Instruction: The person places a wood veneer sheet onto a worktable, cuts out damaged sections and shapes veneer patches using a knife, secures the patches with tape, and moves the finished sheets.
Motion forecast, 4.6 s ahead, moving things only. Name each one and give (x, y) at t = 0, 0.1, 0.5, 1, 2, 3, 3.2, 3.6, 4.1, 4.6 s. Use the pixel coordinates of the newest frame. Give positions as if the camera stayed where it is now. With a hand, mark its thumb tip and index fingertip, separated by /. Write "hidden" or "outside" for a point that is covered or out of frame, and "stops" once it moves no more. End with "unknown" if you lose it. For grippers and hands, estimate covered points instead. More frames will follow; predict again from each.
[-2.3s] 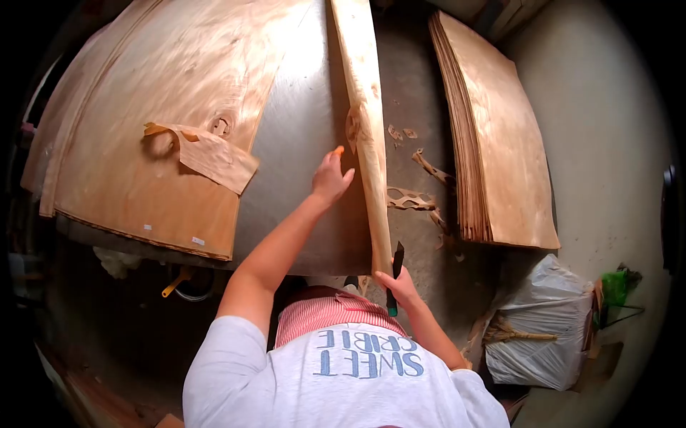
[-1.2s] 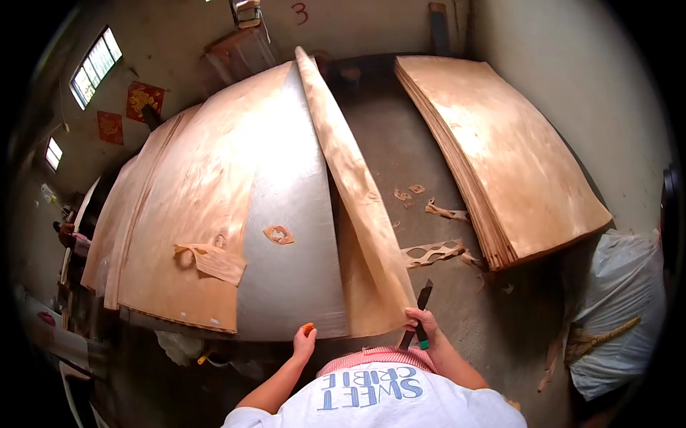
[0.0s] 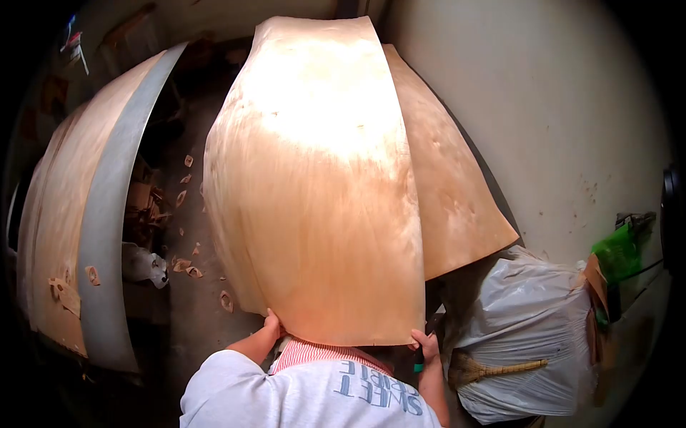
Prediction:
large veneer sheet: (318, 177) (344, 174) (424, 177) (442, 161) (442, 164) (390, 198) (389, 200) (407, 213) (423, 218) (424, 180)
black knife: (431, 326) (455, 314) (510, 295) (524, 259) (525, 232) (504, 243) (503, 246) (500, 248) (500, 250) hidden
long black rod with green end: (418, 363) (446, 346) (514, 312) (527, 271) hidden hidden hidden hidden hidden (511, 245)
left hand: (270, 307)/(284, 316) (284, 302)/(301, 305) (330, 321)/(334, 319) (381, 293)/(383, 292) (419, 271)/(421, 275) (384, 289)/(386, 290) (383, 290)/(386, 292) (391, 285)/(392, 285) (388, 278)/(390, 277) (426, 272)/(411, 280)
right hand: (413, 332)/(410, 327) (440, 318)/(437, 313) (507, 290)/(505, 288) (517, 251)/(517, 251) (519, 230)/(519, 233) (497, 240)/(498, 234) (497, 244)/(499, 238) (494, 245)/(498, 239) (494, 247)/(499, 242) (521, 275)/(523, 276)

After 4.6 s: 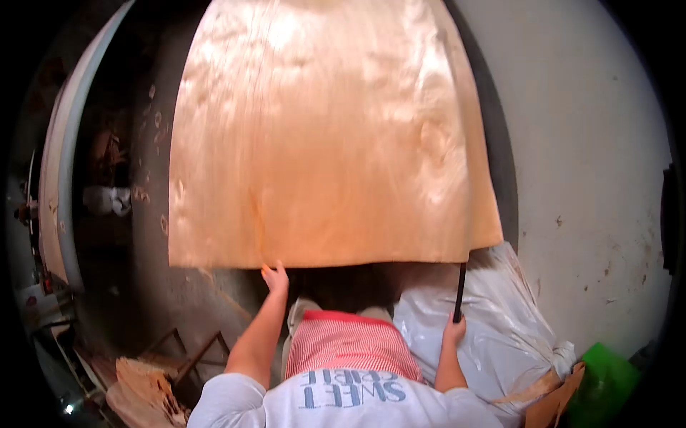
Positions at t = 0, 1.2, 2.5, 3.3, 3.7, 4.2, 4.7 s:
large veneer sheet: (327, 118) (146, 37) stops
large veneer sheet with knot holes: (50, 170) (50, 170) (50, 170) (50, 170) (50, 170) (50, 170) (38, 225)
black knife: hidden hidden (243, 330) (96, 198) (75, 199) (57, 208) (55, 216)
long black rod with green end: (463, 257) (361, 121) (121, 194) (53, 146) (41, 166) (37, 176) (38, 185)
left hand: (279, 260)/(263, 263) outside unknown
right hand: (451, 313)/(457, 315) (390, 324)/(397, 329) (237, 334)/(245, 331) (96, 201)/(98, 204) (74, 199)/(75, 199) (60, 211)/(60, 212) (58, 217)/(57, 219)

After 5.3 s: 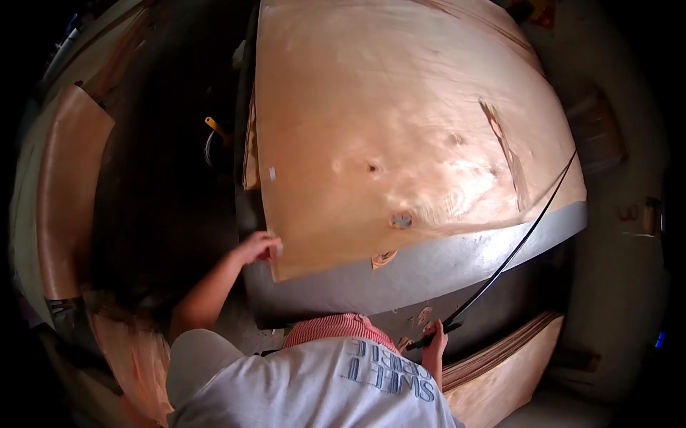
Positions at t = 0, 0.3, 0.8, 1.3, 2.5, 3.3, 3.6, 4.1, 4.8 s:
large veneer sheet with knot holes: (413, 123) (411, 150) (409, 137) stops
black knife: (437, 335) (434, 331) (404, 311) (407, 302) (516, 212) (459, 276) (438, 262) (432, 248) (434, 249)
long black rod with green end: (520, 246) (518, 246) (464, 186) (458, 171) (461, 132) (431, 101) stops
veneer strip with oval holes: (506, 152) (506, 152) (506, 152) (506, 152) (498, 166) (451, 214) (383, 242) (371, 246) (377, 249)
left hand: (279, 240)/(281, 244) (283, 283)/(270, 293) (341, 233)/(336, 231) (331, 208)/(324, 199) (357, 145)/(347, 132) (429, 275)/(443, 251) (391, 249)/(374, 241) (361, 265)/(356, 261) (387, 259)/(378, 245)
right hand: (439, 320)/(436, 329) (442, 315)/(436, 316) (394, 308)/(387, 308) (399, 302)/(392, 301) (514, 207)/(517, 205) (453, 278)/(452, 274) (437, 261)/(434, 260) (422, 251)/(421, 252) (431, 256)/(433, 251)

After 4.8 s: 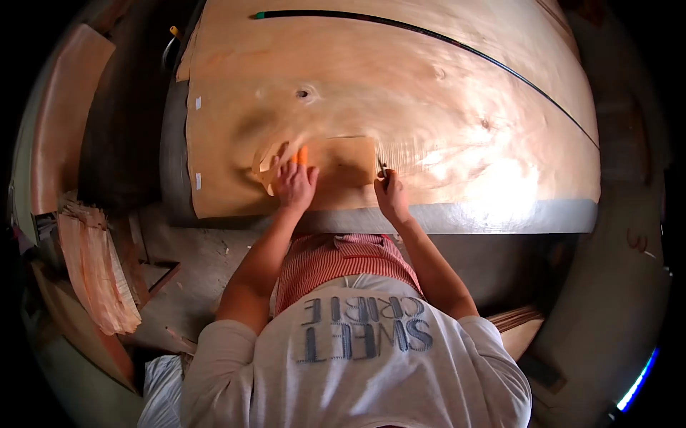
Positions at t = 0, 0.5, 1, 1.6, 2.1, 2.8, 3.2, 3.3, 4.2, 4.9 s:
black knife: (384, 173) (315, 177) (370, 164) (325, 136) (361, 151) (398, 150) (350, 168) (347, 167) (353, 171) (358, 170)
veneer strip with oval holes: (316, 163) (290, 173) (291, 161) (289, 171) (292, 174) (319, 167) (302, 173) (295, 176) (342, 166) (360, 108)
left hand: (315, 169)/(302, 147) (291, 165)/(285, 147) (307, 164)/(286, 144) (309, 166)/(285, 144) (312, 167)/(310, 146) (316, 167)/(315, 146) (290, 162)/(279, 139) (277, 162)/(259, 138) (245, 204)/(239, 200) (241, 90)/(240, 88)
right hand: (377, 181)/(382, 176) (327, 191)/(315, 171) (386, 164)/(358, 165) (330, 138)/(306, 156) (380, 157)/(368, 148) (390, 157)/(386, 150) (357, 176)/(356, 166) (356, 175)/(352, 160) (363, 176)/(357, 163) (363, 176)/(357, 163)

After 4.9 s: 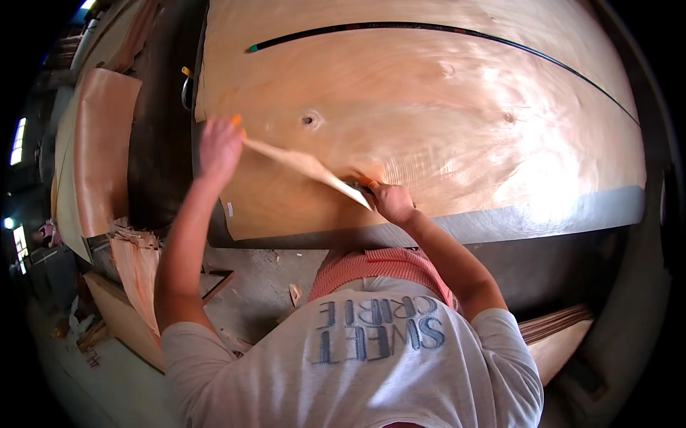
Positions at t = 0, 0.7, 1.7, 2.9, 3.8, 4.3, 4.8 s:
black knife: (370, 189) (379, 170) hidden hidden (424, 209) (395, 170) (426, 189)
veneer strip with oval holes: (305, 166) outside outside outside hidden hidden hidden
white tape strip: hidden hidden hidden hidden (421, 224) (390, 206) (383, 177)
left hand: (239, 137)/(238, 135) (362, 222)/(357, 194) (372, 227)/(366, 193) unknown
right hand: (374, 196)/(368, 182) (376, 179)/(374, 173) unknown

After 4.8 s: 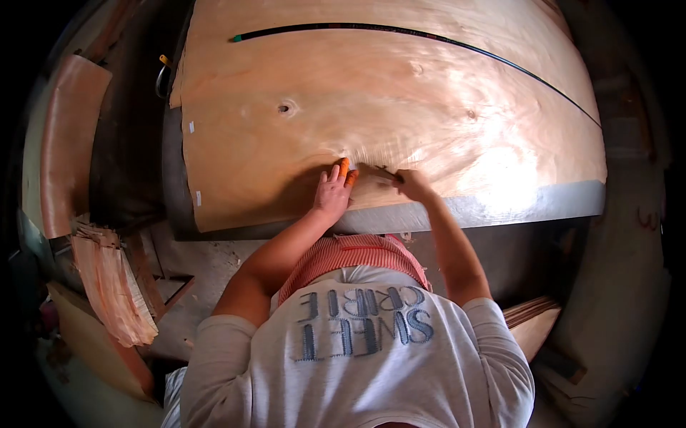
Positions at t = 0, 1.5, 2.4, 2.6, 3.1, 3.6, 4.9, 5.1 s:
large veneer sheet with knot holes: (375, 70) (375, 70) (375, 70) (375, 70) (375, 70) (375, 70) (388, 64) (411, 70)
black knife: (394, 177) (329, 163) (356, 158) (352, 185) (376, 191) (393, 225) (352, 190) (385, 222)
oval veneer scrap with knot hole: hidden hidden hidden hidden hidden hidden (322, 171) (378, 230)
white tape strip: (353, 166) (318, 169) (335, 180) (339, 182) (339, 191) (337, 188) hidden hidden
left hand: (351, 200)/(354, 174) (304, 204)/(289, 177) (320, 173)/(322, 157) (327, 198)/(329, 178) (336, 223)/(342, 200) (282, 204)/(293, 211) (264, 131)/(268, 137) (254, 156)/(260, 161)
right hand: (393, 184)/(397, 184) (327, 162)/(333, 162) (351, 172)/(354, 177) (339, 185)/(338, 191) (369, 197)/(369, 201) (396, 232)/(396, 224) (353, 197)/(346, 186) (389, 227)/(391, 221)

